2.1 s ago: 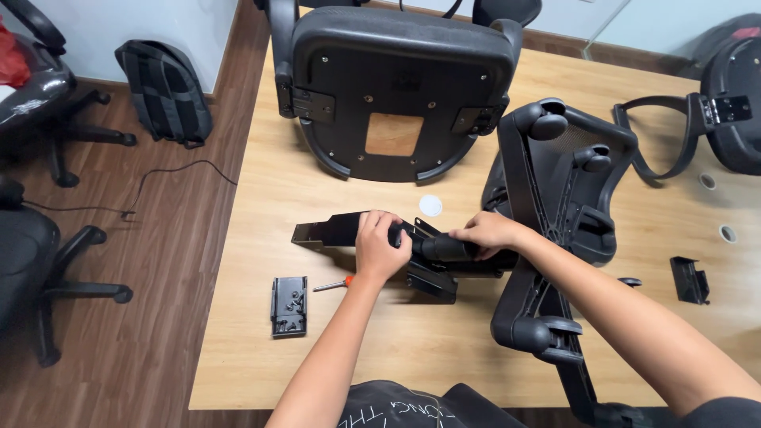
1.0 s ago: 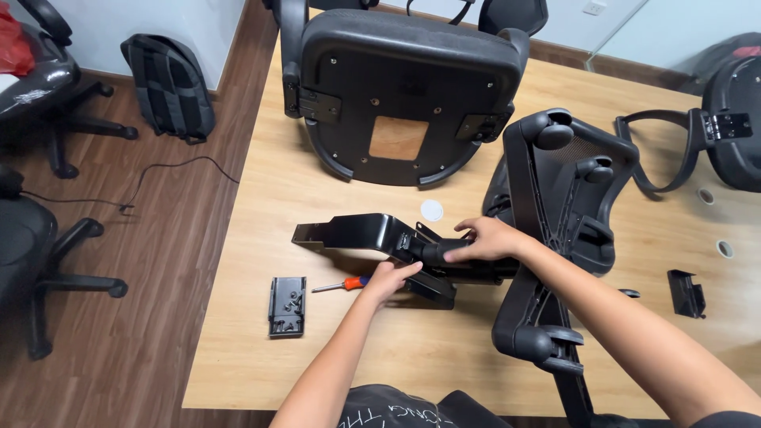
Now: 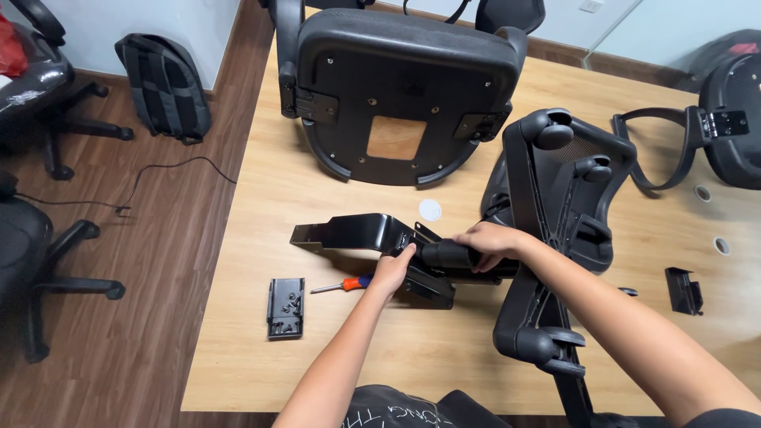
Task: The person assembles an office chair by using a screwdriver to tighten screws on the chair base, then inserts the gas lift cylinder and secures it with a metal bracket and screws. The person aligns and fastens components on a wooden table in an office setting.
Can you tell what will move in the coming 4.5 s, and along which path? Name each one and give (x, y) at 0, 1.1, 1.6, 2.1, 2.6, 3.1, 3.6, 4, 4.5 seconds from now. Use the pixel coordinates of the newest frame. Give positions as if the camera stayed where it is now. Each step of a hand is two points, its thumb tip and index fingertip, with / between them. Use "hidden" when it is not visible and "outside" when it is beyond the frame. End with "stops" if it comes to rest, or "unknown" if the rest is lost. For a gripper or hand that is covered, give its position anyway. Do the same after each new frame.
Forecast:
right hand: (451, 239)/(461, 247) (448, 240)/(461, 222) (457, 227)/(466, 235) (448, 252)/(460, 245) (447, 261)/(456, 238) (444, 232)/(453, 241) (444, 237)/(457, 243) (441, 248)/(454, 243) (447, 257)/(455, 241)

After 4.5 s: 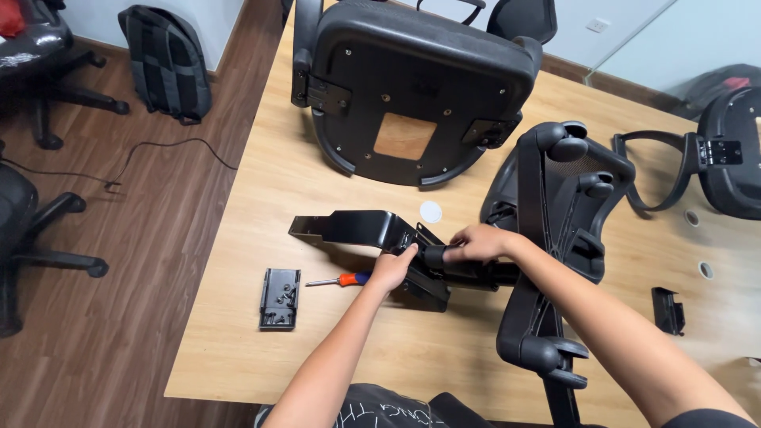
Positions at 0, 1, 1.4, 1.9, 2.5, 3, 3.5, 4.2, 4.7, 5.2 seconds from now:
black cylindrical tension knob: (459, 258) (459, 251) (460, 251) (456, 246) (460, 254) (460, 250) (464, 247) (474, 249) (499, 241) (506, 227)
right hand: (446, 258)/(453, 242) (446, 251)/(457, 224) (450, 259)/(454, 229) (442, 254)/(443, 230) (450, 237)/(457, 245) (457, 269)/(454, 231) (468, 266)/(453, 229) (474, 257)/(469, 238) (500, 247)/(491, 221) (528, 225)/(483, 205)

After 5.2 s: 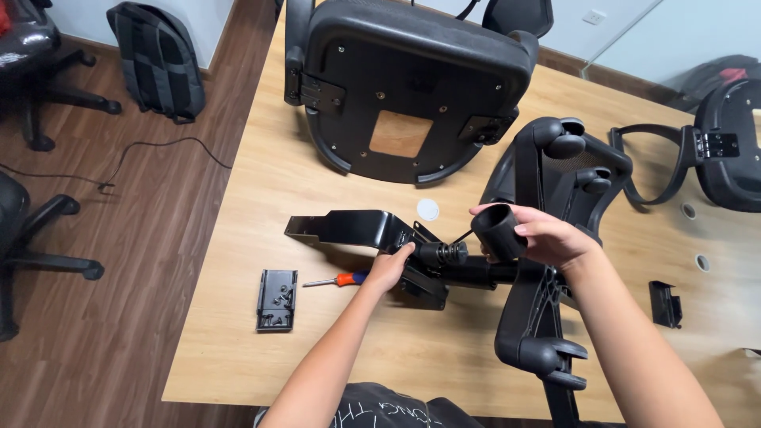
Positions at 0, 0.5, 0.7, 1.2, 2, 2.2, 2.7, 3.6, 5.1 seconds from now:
black cylindrical tension knob: (499, 232) (397, 218) (338, 214) (288, 221) (279, 243) (281, 248) (279, 255) stops
left hand: (413, 244)/(407, 266) (416, 249)/(411, 243) (419, 246)/(420, 240) (416, 244)/(418, 234) (414, 238)/(414, 242) (414, 236)/(415, 248) (411, 236)/(414, 243) (417, 250)/(414, 255) (416, 250)/(414, 252)
right hand: (520, 232)/(475, 212) (394, 236)/(379, 197) (331, 235)/(314, 190) (277, 235)/(268, 200) (266, 251)/(269, 220) (273, 256)/(272, 224) (285, 244)/(279, 216) (440, 214)/(443, 208) (436, 260)/(455, 269)

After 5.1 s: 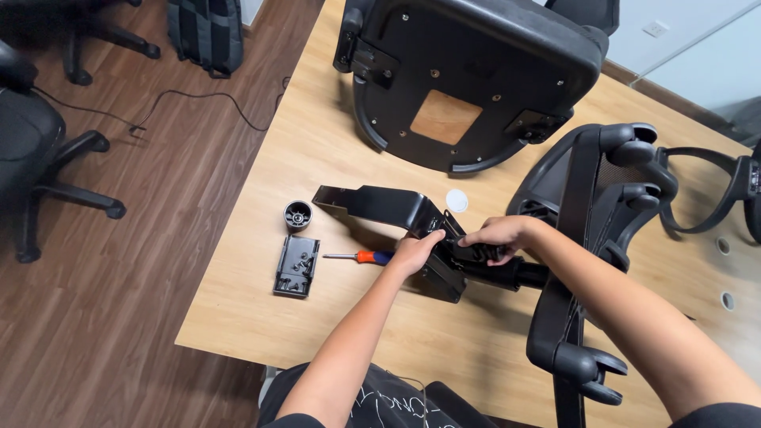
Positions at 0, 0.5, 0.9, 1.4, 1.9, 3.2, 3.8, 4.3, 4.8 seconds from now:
coil spring with black sleeve: (473, 251) (490, 251) (500, 250) (521, 247) (514, 235) (488, 237) (446, 231) (352, 231) (317, 235)
long silver bolt: hidden (465, 245) (465, 245) (465, 245) hidden hidden (378, 253) (305, 257) (267, 250)
left hand: (442, 232)/(437, 234) (443, 232)/(438, 242) (443, 233)/(438, 241) (445, 234)/(435, 250) (445, 233)/(445, 243) (394, 240)/(394, 236) (357, 247)/(355, 246) (287, 259)/(290, 261) (256, 257)/(258, 263)
right hand: (461, 245)/(477, 257) (478, 247)/(497, 260) (487, 249)/(505, 263) (511, 250)/(532, 258) (503, 235)/(528, 242) (484, 234)/(507, 242) (444, 242)/(465, 237) (333, 249)/(357, 238) (292, 245)/(319, 243)

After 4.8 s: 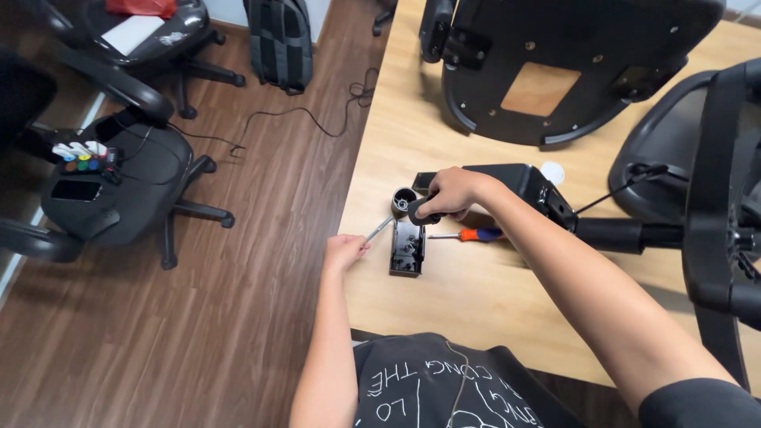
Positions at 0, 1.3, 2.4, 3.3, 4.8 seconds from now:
coil spring with black sleeve: (424, 210) (428, 219) (374, 195) (364, 188) (375, 185)
left hand: (364, 239)/(366, 245) (444, 229)/(433, 203) (381, 207)/(375, 193) (377, 195)/(369, 186) (387, 197)/(378, 183)
right hand: (419, 214)/(439, 212) (416, 215)/(433, 226) (398, 168)/(399, 207) (418, 189)/(401, 191) (397, 184)/(392, 166)

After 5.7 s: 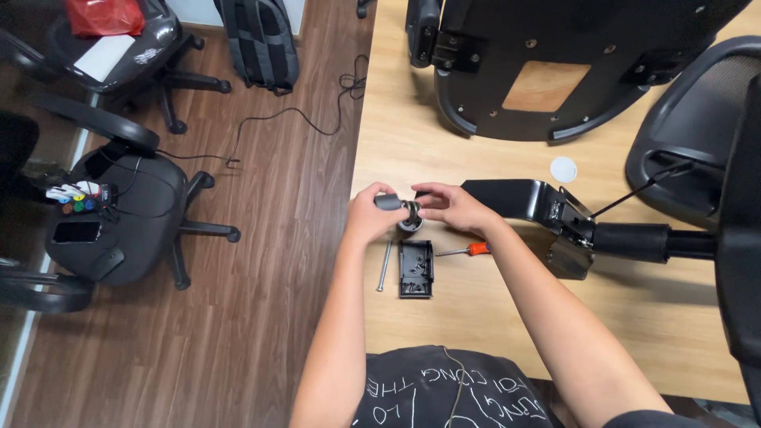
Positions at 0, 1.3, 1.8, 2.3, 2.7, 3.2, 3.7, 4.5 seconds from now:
black cylindrical tension knob: (409, 222) (409, 224) (406, 223) (405, 224) (405, 224) (408, 223) (391, 211) (383, 205)
coil spring with black sleeve: (395, 204) (408, 216) (411, 214) (409, 216) (409, 216) (410, 214) (393, 204) (385, 199)
long silver bolt: (384, 265) hidden (380, 276) (383, 230) (417, 190) (419, 206) (400, 201) (385, 199)
left hand: (408, 209)/(393, 196) (416, 241)/(405, 207) (394, 247)/(381, 239) (384, 215)/(377, 210) (397, 191)/(390, 189) (413, 232)/(403, 205) (397, 217)/(386, 196) (393, 212)/(377, 195)
right hand: (421, 214)/(412, 192) (427, 227)/(421, 206) (422, 234)/(419, 205) (423, 217)/(419, 200) (442, 198)/(437, 187) (427, 204)/(422, 195) (423, 203)/(417, 193) (428, 213)/(424, 203)

